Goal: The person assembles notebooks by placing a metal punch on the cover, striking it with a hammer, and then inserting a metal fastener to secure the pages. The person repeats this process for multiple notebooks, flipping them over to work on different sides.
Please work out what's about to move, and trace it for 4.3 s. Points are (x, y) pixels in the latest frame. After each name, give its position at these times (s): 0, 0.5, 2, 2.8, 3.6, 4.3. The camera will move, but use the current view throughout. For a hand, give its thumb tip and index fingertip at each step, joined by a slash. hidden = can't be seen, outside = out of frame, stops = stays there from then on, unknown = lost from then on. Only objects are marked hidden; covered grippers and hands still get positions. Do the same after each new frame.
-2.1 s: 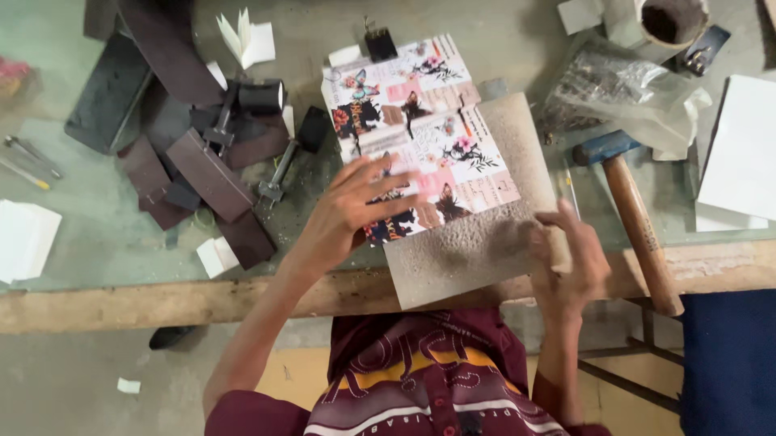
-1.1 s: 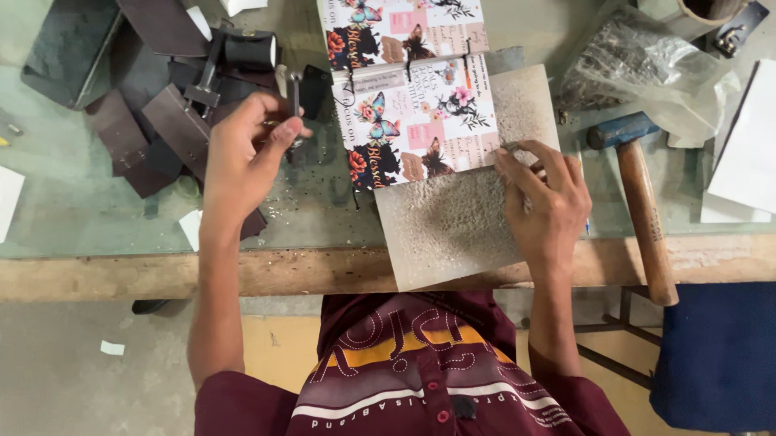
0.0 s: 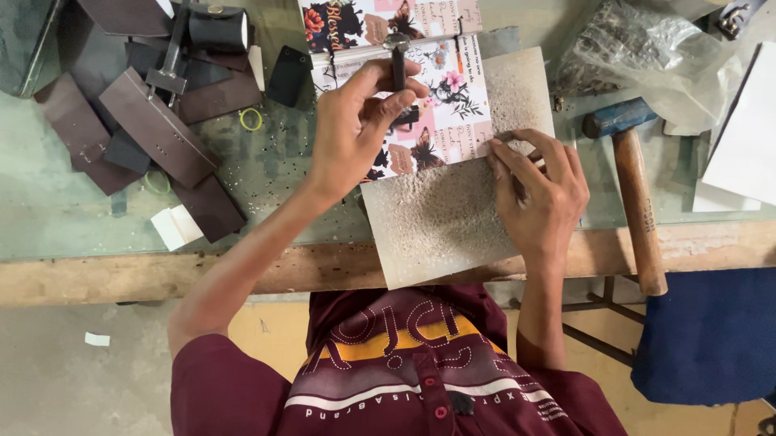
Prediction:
T-shaped metal punch: (399, 80) (411, 85) (414, 91) (412, 116) (412, 113) (318, 88)
blue-headed hammer with wooden handle: (634, 182) (634, 182) (634, 182) outside (594, 182) (639, 207)
left hand: (414, 98)/(416, 75) (420, 101)/(428, 75) (421, 111)/(423, 103) (410, 127)/(412, 119) (411, 137)/(409, 115) (340, 103)/(358, 93)
right hand: (501, 161)/(496, 141) (501, 163)/(496, 141) (609, 191)/(639, 182) (694, 239)/(655, 193) (592, 218)/(599, 216) (475, 173)/(508, 104)

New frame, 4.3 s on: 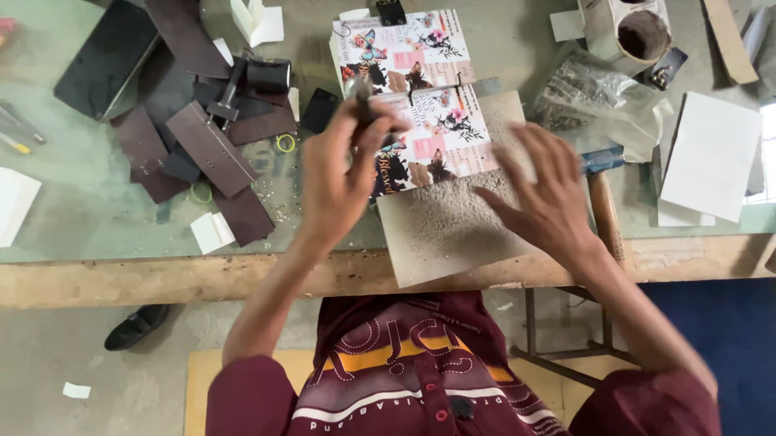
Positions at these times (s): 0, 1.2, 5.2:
butterfly-print notebook with black clasp: (410, 97) (533, 160) hidden
T-shaped metal punch: (365, 111) (288, 181) (288, 181)
left hand: (378, 123)/(388, 121) (452, 207)/(436, 150) (318, 251)/(317, 244)
right hand: (473, 192)/(496, 135) (552, 270)/(604, 251) outside

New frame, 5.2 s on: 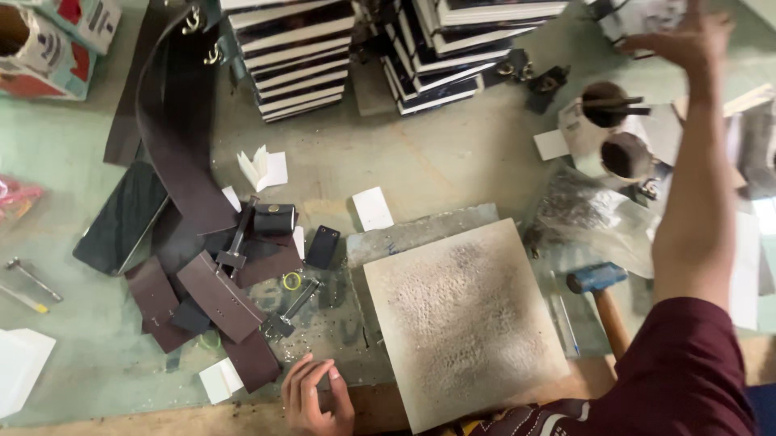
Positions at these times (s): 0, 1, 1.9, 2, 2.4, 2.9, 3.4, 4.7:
butterfly-print notebook with black clasp: (649, 19) (483, 342) (471, 318) (481, 321) (477, 331) (513, 382) (504, 381) (486, 392)
left hand: (328, 370)/(328, 364) (478, 384)/(473, 340) (377, 383)/(392, 365) (372, 379)/(389, 363) (419, 353)/(399, 305) (475, 397)/(449, 373) (466, 383)/(449, 363) (446, 411)/(435, 379)
right hand: (614, 46)/outside (493, 427)/(557, 385) (500, 339)/(499, 316) (518, 347)/(519, 329) (540, 367)/(553, 344) (508, 380)/(512, 346) (500, 384)/(505, 351) (546, 397)/(553, 382)

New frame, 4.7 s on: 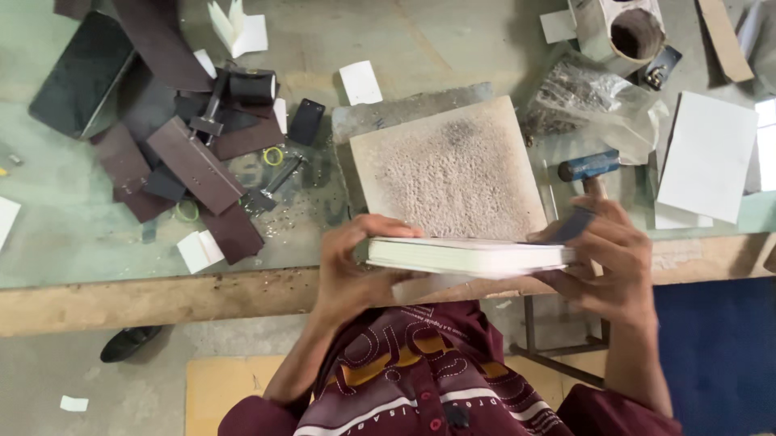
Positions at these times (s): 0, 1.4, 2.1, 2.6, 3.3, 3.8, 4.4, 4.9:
butterfly-print notebook with black clasp: (468, 258) (470, 258) (431, 231) (432, 233) (429, 229) (427, 230) (424, 230) (420, 230)
left hand: (426, 274)/(416, 239) (403, 256)/(410, 227) (406, 186)/(398, 165) (409, 187)/(401, 169) (460, 251)/(462, 215) (457, 252)/(457, 226) (449, 255)/(451, 243) (450, 247)/(446, 238)
right hand: (529, 266)/(537, 251) (526, 269)/(538, 250) (485, 277)/(508, 248) (480, 277)/(505, 262) (497, 248)/(513, 226) (474, 269)/(490, 248) (458, 291)/(465, 255) (468, 278)/(479, 251)

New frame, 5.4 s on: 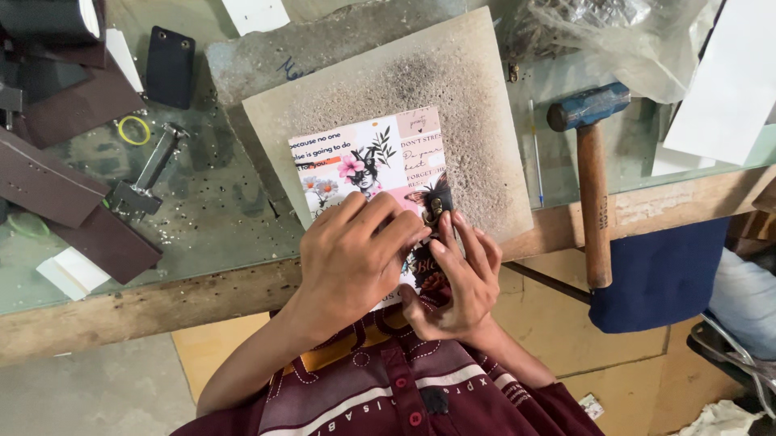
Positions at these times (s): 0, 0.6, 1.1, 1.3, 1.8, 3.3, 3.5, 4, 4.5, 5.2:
butterfly-print notebook with black clasp: (373, 203) (375, 207) (372, 205) (369, 205) (364, 203) (365, 203) (373, 220) (388, 257) (269, 209) (333, 111)
thin pen refill with blue tip: (536, 154) (544, 168) (614, 229) (520, 219) (512, 235) (511, 240) (527, 228) (550, 156) stops
left hand: (412, 232)/(414, 225) (419, 235)/(412, 231) (417, 239)/(415, 232) (412, 240)/(415, 231) (402, 244)/(410, 233) (403, 242)/(412, 233) (408, 246)/(415, 235) (459, 306)/(464, 286) (189, 306)/(164, 271) (255, 219)/(304, 169)
right hand: (412, 283)/(438, 239) (548, 187)/(555, 180) (558, 204)/(580, 195) (483, 212)/(496, 207) (467, 212)/(483, 214) (467, 218)/(477, 217) (494, 220)/(508, 210) (547, 179)/(563, 161) (531, 212)/(539, 199) (438, 205)/(438, 175)

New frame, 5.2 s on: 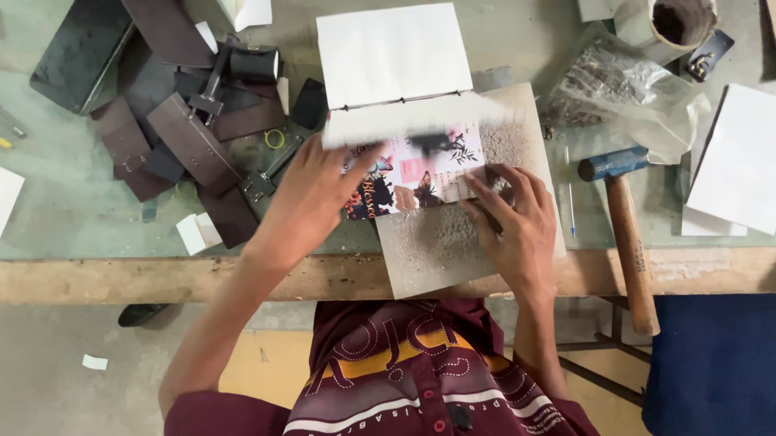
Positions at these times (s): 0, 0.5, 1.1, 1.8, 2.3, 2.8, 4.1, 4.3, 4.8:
butterfly-print notebook with black clasp: (403, 115) (396, 98) (389, 92) stops
T-shaped metal punch: (273, 170) (310, 154) (365, 133) (406, 128) (410, 131) (409, 132) (427, 139) stops
blue-headed hammer with wooden handle: (627, 228) (627, 228) (627, 228) (627, 228) (627, 228) (627, 228) (613, 223) (605, 182) (658, 187)
left hand: (334, 193)/(376, 156) (296, 144)/(282, 122) (348, 131)/(368, 124) (411, 139)/(416, 106) (413, 141)/(417, 114) (414, 140)/(415, 113) (410, 165)/(414, 138) (411, 166)/(417, 148) (412, 166)/(412, 149)
right hand: (471, 206)/(472, 177) (473, 201)/(474, 176) (477, 201)/(471, 174) (472, 198)/(471, 172) (474, 198)/(473, 171) (473, 201)/(470, 172) (612, 237)/(586, 228) (584, 214)/(559, 194) (584, 241)/(570, 253)

